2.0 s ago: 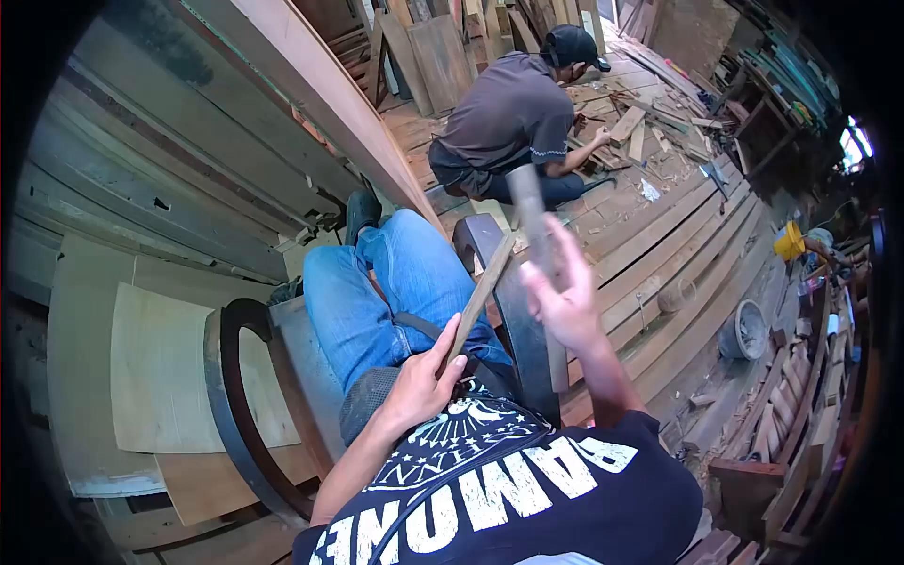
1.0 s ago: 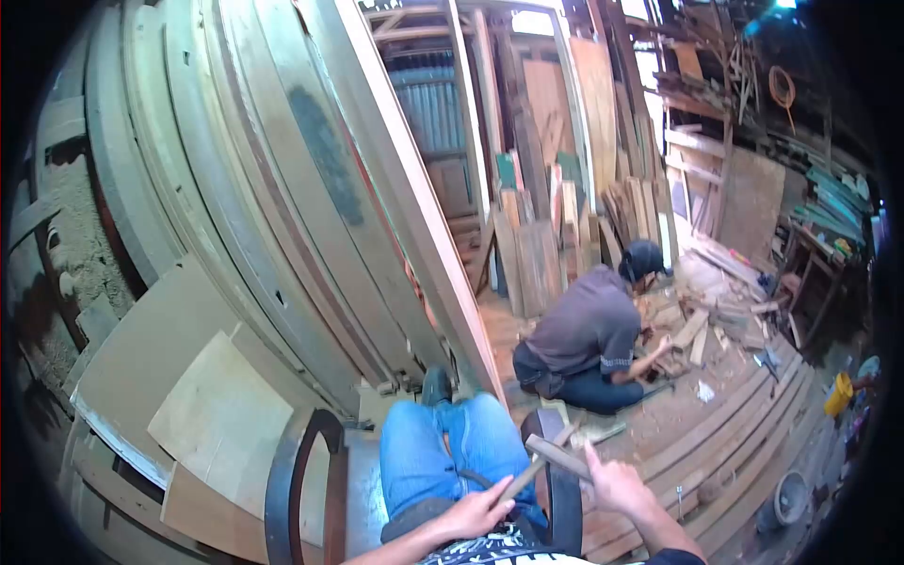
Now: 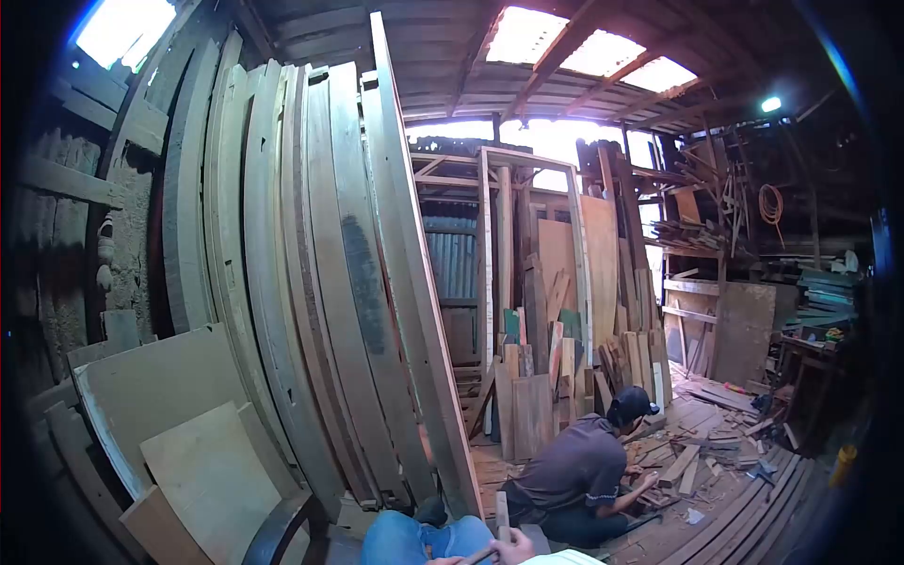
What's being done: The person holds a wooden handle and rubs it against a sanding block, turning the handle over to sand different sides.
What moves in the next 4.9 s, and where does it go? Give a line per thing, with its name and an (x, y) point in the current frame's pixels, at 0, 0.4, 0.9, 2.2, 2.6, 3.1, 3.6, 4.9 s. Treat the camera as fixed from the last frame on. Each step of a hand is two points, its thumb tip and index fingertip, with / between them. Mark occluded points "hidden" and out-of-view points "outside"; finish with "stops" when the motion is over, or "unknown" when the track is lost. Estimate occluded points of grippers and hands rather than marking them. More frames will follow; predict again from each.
round wooden handle: (477, 555) (425, 552) outside outside outside outside (409, 564) (386, 510)
sandpaper-covered sanding block: (503, 520) (450, 520) (417, 546) (415, 558) (414, 557) (413, 558) (402, 533) (410, 512)
left hand: (468, 564)/(469, 564) outside outside outside outside outside outside (378, 538)/(373, 532)
right hand: (484, 541)/(493, 528) (435, 520)/(439, 522) (420, 558)/(425, 536) outside/(420, 553) outside/(419, 552) outside/(418, 551) (414, 552)/(415, 526) (411, 535)/(420, 514)

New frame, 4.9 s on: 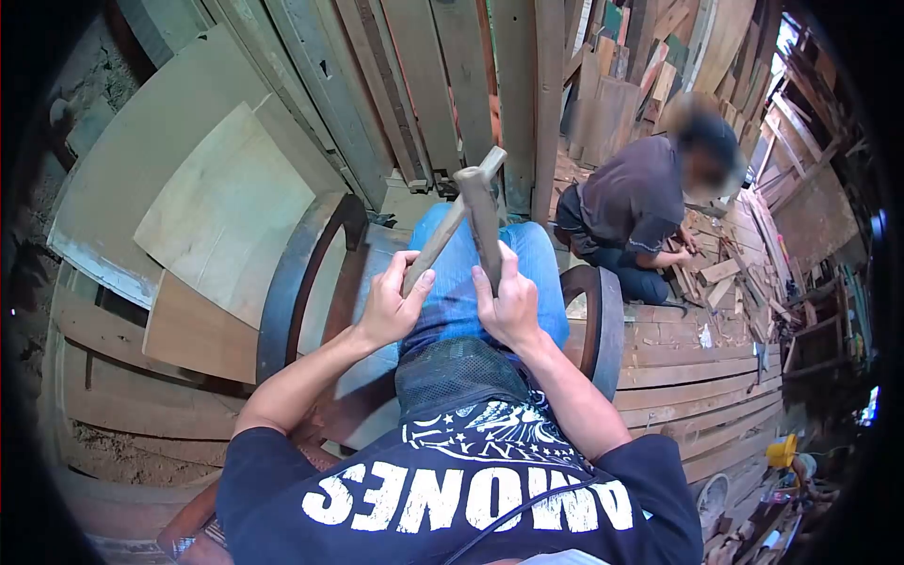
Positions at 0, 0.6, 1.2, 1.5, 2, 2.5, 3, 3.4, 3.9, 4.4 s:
round wooden handle: (448, 226) (446, 213) (455, 222) (468, 231) (493, 260) (498, 245) (494, 256) (473, 285) (453, 270) (433, 256)
sandpaper-covered sanding block: (484, 233) (487, 234) (486, 237) (500, 234) (569, 240) (580, 244) (540, 239) (518, 243) (498, 227) (488, 251)
left hand: (432, 274)/(425, 261) (426, 269)/(420, 254) (427, 276)/(413, 257) (435, 286)/(424, 261) (448, 297)/(449, 271) (426, 279)/(426, 255) (422, 290)/(430, 232) (438, 267)/(464, 237) (464, 275)/(467, 265) (453, 270)/(452, 239)
right hand: (480, 271)/(499, 238) (483, 269)/(501, 241) (484, 269)/(500, 241) (486, 266)/(506, 239) (529, 244)/(533, 252) (555, 233)/(544, 246) (518, 246)/(513, 264) (496, 264)/(494, 277) (500, 260)/(491, 273) (491, 286)/(493, 254)

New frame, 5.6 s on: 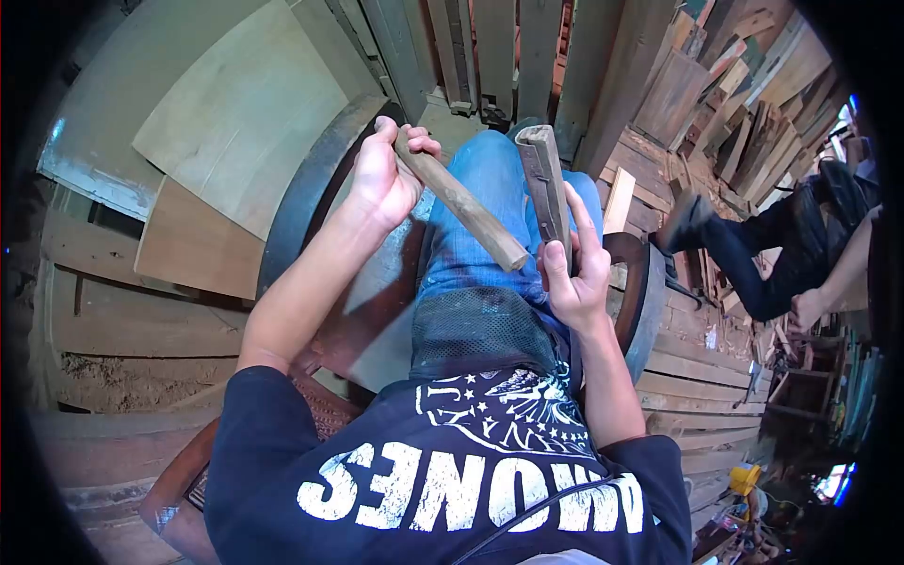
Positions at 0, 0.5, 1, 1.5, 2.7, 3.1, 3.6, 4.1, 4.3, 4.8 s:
round wooden handle: (460, 202) (455, 200) (427, 202) (604, 252) (719, 352) (723, 351) (728, 344) (730, 341) (729, 350) (725, 342)
sandpaper-covered sanding block: (548, 202) (557, 208) (565, 216) (698, 281) (764, 333) (772, 338) (777, 341) (793, 389) (787, 381) (783, 364)
left hand: (383, 111)/(402, 128) (386, 115)/(403, 130) (385, 104)/(399, 127) (635, 247)/(590, 238) (723, 378)/(708, 371) (727, 378)/(710, 371) (731, 371)/(713, 366) (732, 362)/(737, 364) (730, 371)/(734, 375) (725, 365)/(728, 364)
right hand: (545, 240)/(567, 187) (529, 265)/(567, 192) (532, 288)/(591, 198) (681, 314)/(702, 278) (743, 369)/(755, 335) (751, 372)/(763, 340) (756, 369)/(776, 344) (763, 416)/(809, 398) (760, 424)/(802, 386) (754, 410)/(797, 368)

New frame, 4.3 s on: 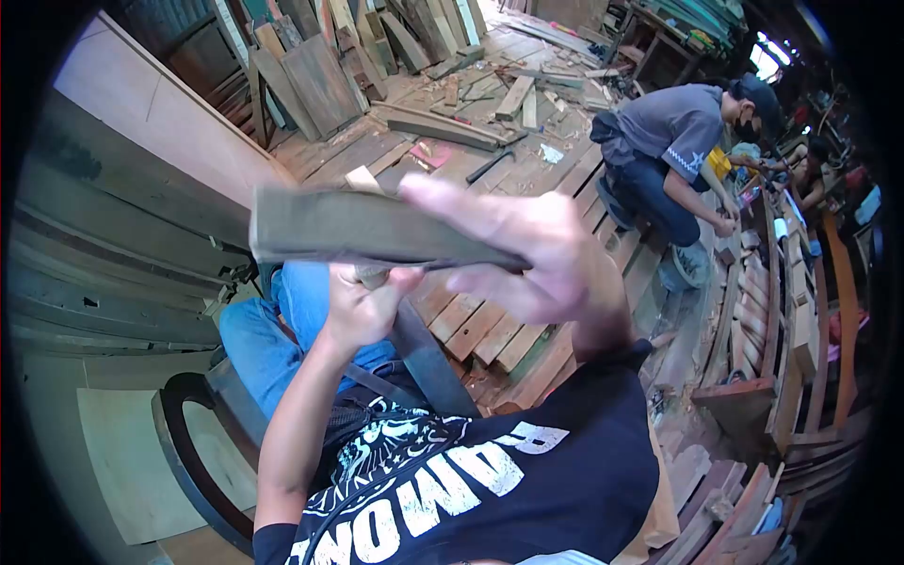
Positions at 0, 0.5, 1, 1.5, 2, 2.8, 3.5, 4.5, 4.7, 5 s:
round wooden handle: (370, 273) (367, 269) (367, 287) (365, 267) (224, 338) (107, 429) (106, 457) stops
sandpaper-covered sanding block: (384, 230) (373, 221) (351, 233) (376, 240) (304, 266) (95, 388) (101, 406) (95, 405) (104, 412) (101, 401)
left hand: (409, 271)/(418, 266) (404, 271)/(404, 267) (409, 277)/(387, 306) (393, 257)/(390, 251) (243, 339)/(252, 346) (123, 419)/(78, 396) (109, 456)/(89, 412) (108, 439)/(90, 404) (118, 439)/(91, 409) (121, 439)/(85, 413)
right hand: (454, 285)/(420, 187) (443, 276)/(389, 192) (417, 277)/(372, 196) (430, 281)/(368, 237) (365, 306)/(290, 277) (142, 406)/(81, 383) (153, 430)/(90, 404) (150, 429)/(80, 405) (157, 432)/(88, 409) (155, 431)/(90, 397)

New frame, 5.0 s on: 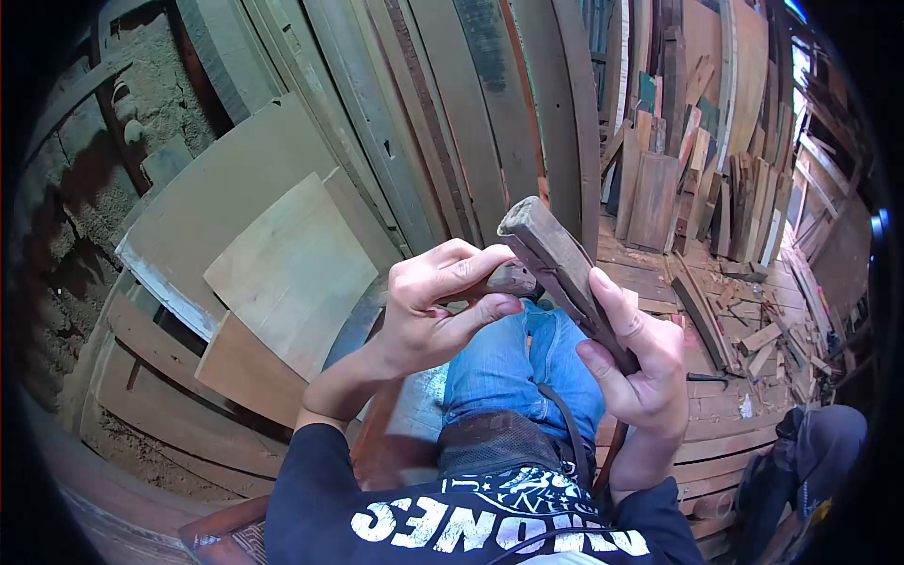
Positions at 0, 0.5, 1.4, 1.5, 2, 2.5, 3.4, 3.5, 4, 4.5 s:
round wooden handle: (473, 287) (471, 290) (468, 289) (467, 292) (471, 293) (477, 296) (475, 296) (475, 296) (478, 301) (482, 308)
left hand: (515, 307)/(515, 252) (514, 309)/(514, 254) (513, 305)/(512, 248) (516, 307)/(516, 249) (517, 311)/(521, 251) (523, 314)/(525, 257) (521, 300)/(518, 261) (522, 300)/(519, 260) (524, 307)/(522, 265) (529, 313)/(528, 272)
right hand: (575, 350)/(588, 272) (570, 352)/(579, 273) (577, 347)/(581, 270) (577, 348)/(581, 269) (571, 345)/(585, 263) (573, 341)/(589, 266) (577, 333)/(596, 258) (577, 332)/(595, 258) (577, 329)/(594, 260) (565, 329)/(587, 256)

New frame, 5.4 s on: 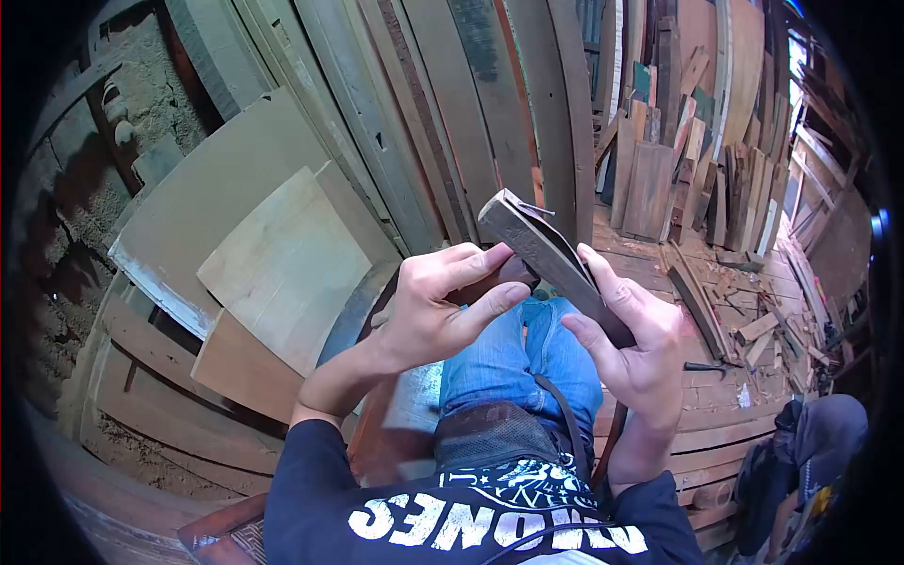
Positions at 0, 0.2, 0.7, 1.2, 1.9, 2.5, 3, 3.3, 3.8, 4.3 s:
round wooden handle: (466, 291) (458, 287) (451, 272) (443, 271) (445, 274) (446, 275) (451, 277) (486, 278) (545, 311) (480, 257)
sandpaper-covered sanding block: (557, 266) (549, 258) (544, 255) (545, 256) (545, 257) (546, 258) (550, 258) (585, 261) (656, 298) (616, 304)
left hand: (510, 289)/(519, 241) (513, 289)/(517, 240) (505, 268)/(501, 216) (497, 273)/(507, 233) (508, 276)/(513, 227) (506, 275)/(514, 229) (507, 277)/(514, 229) (532, 276)/(545, 221) (579, 314)/(612, 254) (516, 260)/(515, 232)
right hand: (564, 321)/(587, 245) (555, 314)/(580, 241) (553, 308)/(576, 234) (555, 308)/(576, 235) (554, 310)/(576, 237) (556, 315)/(577, 241) (557, 313)/(580, 238) (578, 316)/(615, 242) (639, 370)/(697, 285) (608, 359)/(625, 288)

